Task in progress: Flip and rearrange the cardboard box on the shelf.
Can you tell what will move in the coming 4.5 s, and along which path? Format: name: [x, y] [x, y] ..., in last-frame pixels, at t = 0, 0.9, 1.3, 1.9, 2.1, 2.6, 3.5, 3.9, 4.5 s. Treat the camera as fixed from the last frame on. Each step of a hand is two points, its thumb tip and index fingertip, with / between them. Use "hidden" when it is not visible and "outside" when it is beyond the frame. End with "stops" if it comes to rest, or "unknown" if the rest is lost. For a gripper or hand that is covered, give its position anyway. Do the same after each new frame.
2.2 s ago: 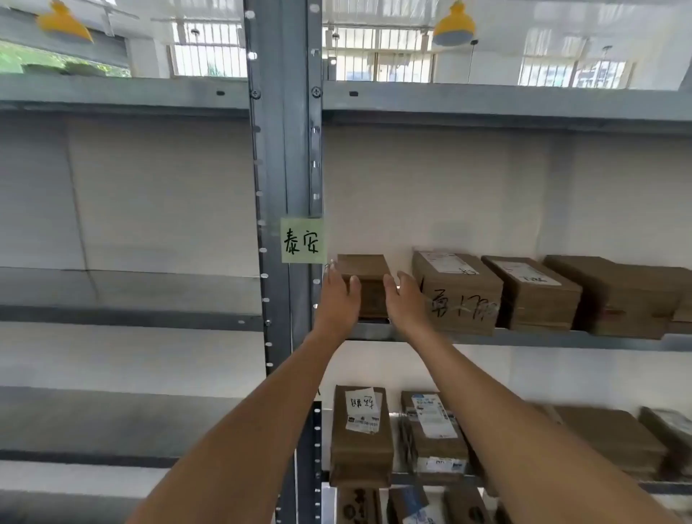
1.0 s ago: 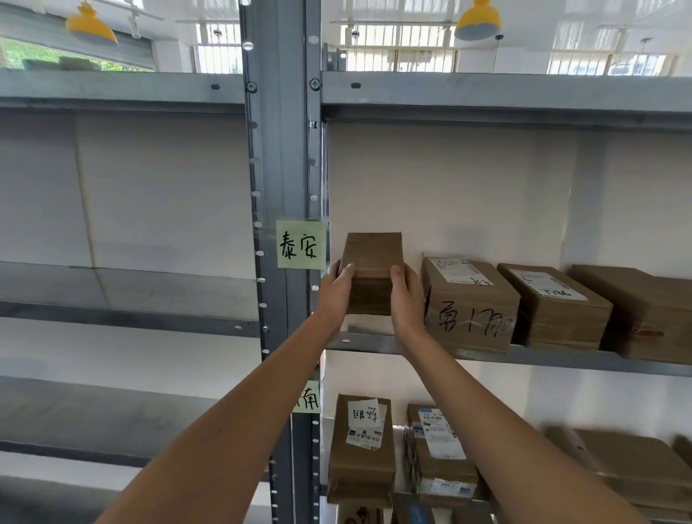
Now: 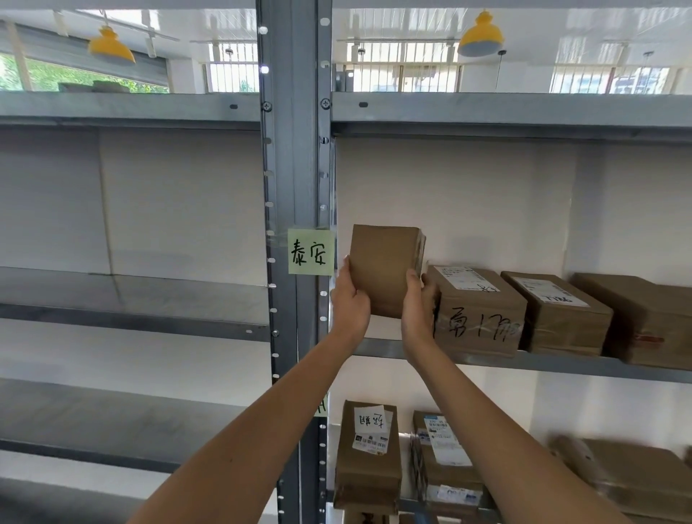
small brown cardboard box: [386, 269] [392, 271] [395, 272] [390, 271] [390, 269] [382, 293] [375, 299] stops
left hand: [357, 292]/[344, 256] [385, 273]/[386, 271] [369, 275]/[366, 260] [378, 270]/[380, 266] [373, 264]/[376, 262] [358, 278]/[368, 279] [370, 279]/[348, 264] [449, 272]/[432, 262] [457, 285]/[456, 289]
right hand: [410, 268]/[419, 273] [403, 273]/[391, 279] [392, 276]/[425, 276] [425, 272]/[418, 258] [425, 277]/[422, 264] [399, 277]/[393, 275] [397, 280]/[411, 283] [507, 273]/[502, 263] [518, 283]/[506, 302]

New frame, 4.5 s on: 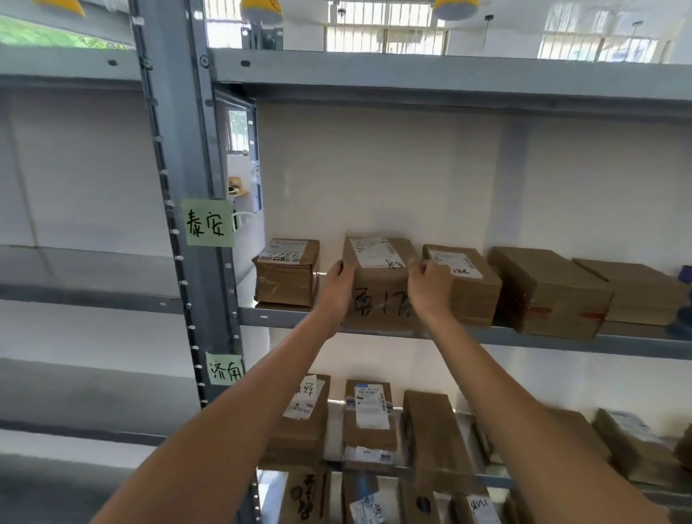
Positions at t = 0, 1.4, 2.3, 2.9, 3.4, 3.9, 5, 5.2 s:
brown box with black handwriting: [381, 283] [367, 286] [362, 281] stops
narrow brown box labeled 7786: [465, 282] [465, 282] [465, 282] [464, 286] [468, 269] [491, 245] [471, 285] [471, 285]
left hand: [356, 257]/[362, 261] [338, 258]/[342, 254] [458, 251]/[440, 240] [435, 260]/[428, 256] [439, 265]/[448, 260] [457, 254]/[463, 231] [484, 249]/[482, 214] [559, 249]/[550, 217]
right hand: [417, 255]/[410, 274] [405, 263]/[407, 257] [499, 272]/[487, 270] [491, 275]/[475, 270] [496, 273]/[493, 252] [518, 261]/[526, 237] [528, 238]/[528, 229] [615, 241]/[613, 227]

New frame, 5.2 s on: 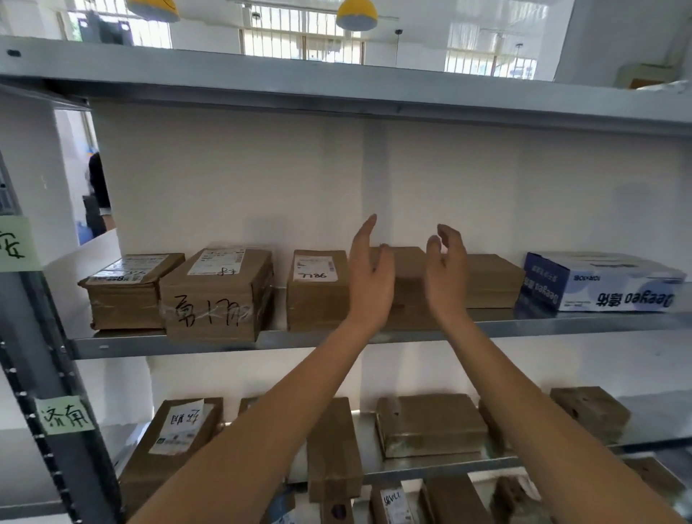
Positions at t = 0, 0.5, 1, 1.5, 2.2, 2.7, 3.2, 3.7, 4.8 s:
brown box with red tape: [407, 286] [408, 286] [407, 284] [425, 277] [406, 277] [420, 268] [429, 259] [439, 241] [411, 286]
left hand: [385, 247]/[377, 217] [394, 262]/[403, 267] [385, 267]/[392, 271] [389, 279]/[401, 276] [381, 264]/[374, 263] [385, 280]/[389, 264] [422, 262]/[403, 251] [413, 276]/[408, 262] [405, 265]/[388, 260]
right hand: [435, 237]/[438, 223] [437, 265]/[422, 277] [454, 260]/[432, 264] [450, 257]/[459, 260] [430, 273]/[431, 285] [459, 271]/[445, 266] [465, 267]/[459, 268] [444, 244]/[494, 215] [451, 267]/[429, 293]

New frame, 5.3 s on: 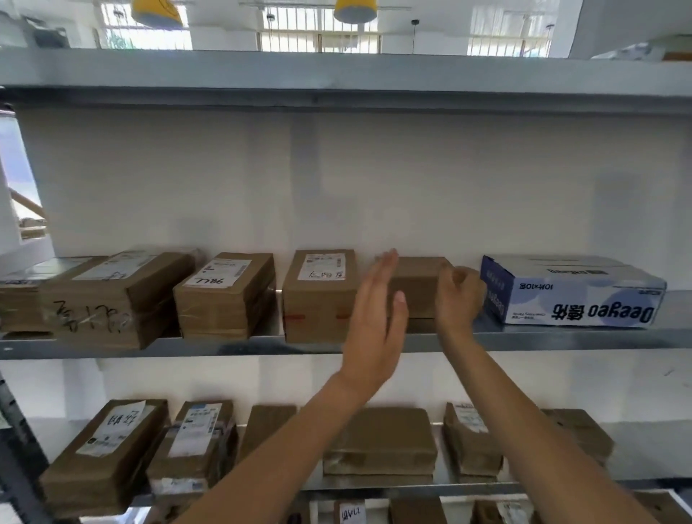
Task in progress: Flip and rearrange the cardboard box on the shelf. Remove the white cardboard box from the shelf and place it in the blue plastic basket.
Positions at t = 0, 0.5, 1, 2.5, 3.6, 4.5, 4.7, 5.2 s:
flat brown cardboard box: [417, 286] [422, 286] [437, 274] [452, 274] [433, 291] stops
white and blue Deeyeo box: [573, 292] [573, 292] [573, 292] [573, 292] [573, 292] [561, 292] [546, 292] [549, 291]
left hand: [400, 290]/[395, 250] [390, 268]/[377, 269] [401, 277]/[393, 263] [417, 271]/[401, 259] [408, 272]/[406, 273] [537, 267]/[501, 261] [523, 262]/[495, 272] [526, 276]/[544, 284]
right hand: [444, 259]/[451, 269] [448, 265]/[437, 274] [465, 281]/[458, 267] [491, 272]/[488, 271] [469, 272]/[460, 273] [648, 264]/[663, 268] [637, 267]/[616, 292] [636, 271]/[621, 290]

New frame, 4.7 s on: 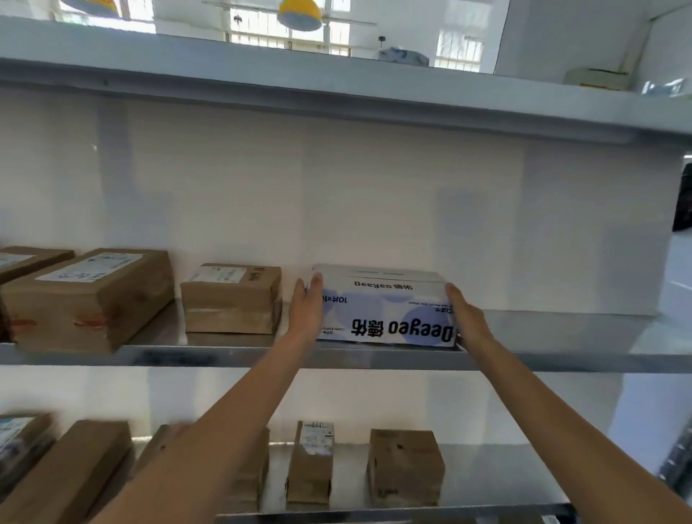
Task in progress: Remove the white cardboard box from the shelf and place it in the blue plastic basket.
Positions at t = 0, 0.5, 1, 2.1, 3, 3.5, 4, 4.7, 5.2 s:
white and blue Deeyeo box: [383, 306] [386, 307] [401, 289] [407, 299] [422, 296] [525, 331] outside outside outside
left hand: [319, 271]/[311, 281] [323, 287]/[331, 296] [323, 306]/[322, 283] [331, 263]/[334, 277] [341, 276]/[339, 262] [434, 294]/[446, 292] [592, 363]/[611, 369] outside outside
right hand: [444, 284]/[438, 309] [442, 288]/[435, 307] [477, 275]/[464, 287] [483, 292]/[480, 296] [488, 300]/[497, 286] [617, 335]/[613, 317] outside unknown

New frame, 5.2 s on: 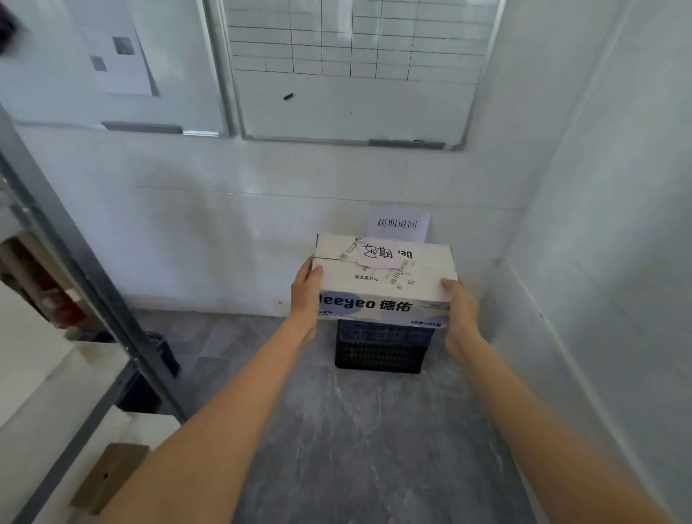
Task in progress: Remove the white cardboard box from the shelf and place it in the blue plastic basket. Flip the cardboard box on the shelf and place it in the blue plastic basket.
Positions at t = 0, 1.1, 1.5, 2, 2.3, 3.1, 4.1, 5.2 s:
white and blue Deeyeo box: [384, 280] [406, 223] [404, 230] [392, 259] [381, 288] [378, 294] [407, 221] hidden
left hand: [319, 270]/[322, 256] [372, 212]/[376, 214] [373, 215]/[374, 222] [368, 245]/[365, 249] [361, 275]/[357, 277] [361, 281]/[354, 282] [354, 166]/[335, 162] [161, 317]/[83, 339]
right hand: [442, 282]/[438, 274] [440, 225]/[437, 220] [433, 233]/[429, 230] [416, 254]/[413, 254] [403, 283]/[402, 283] [396, 283]/[403, 285] [368, 159]/[365, 159] [195, 256]/[163, 252]

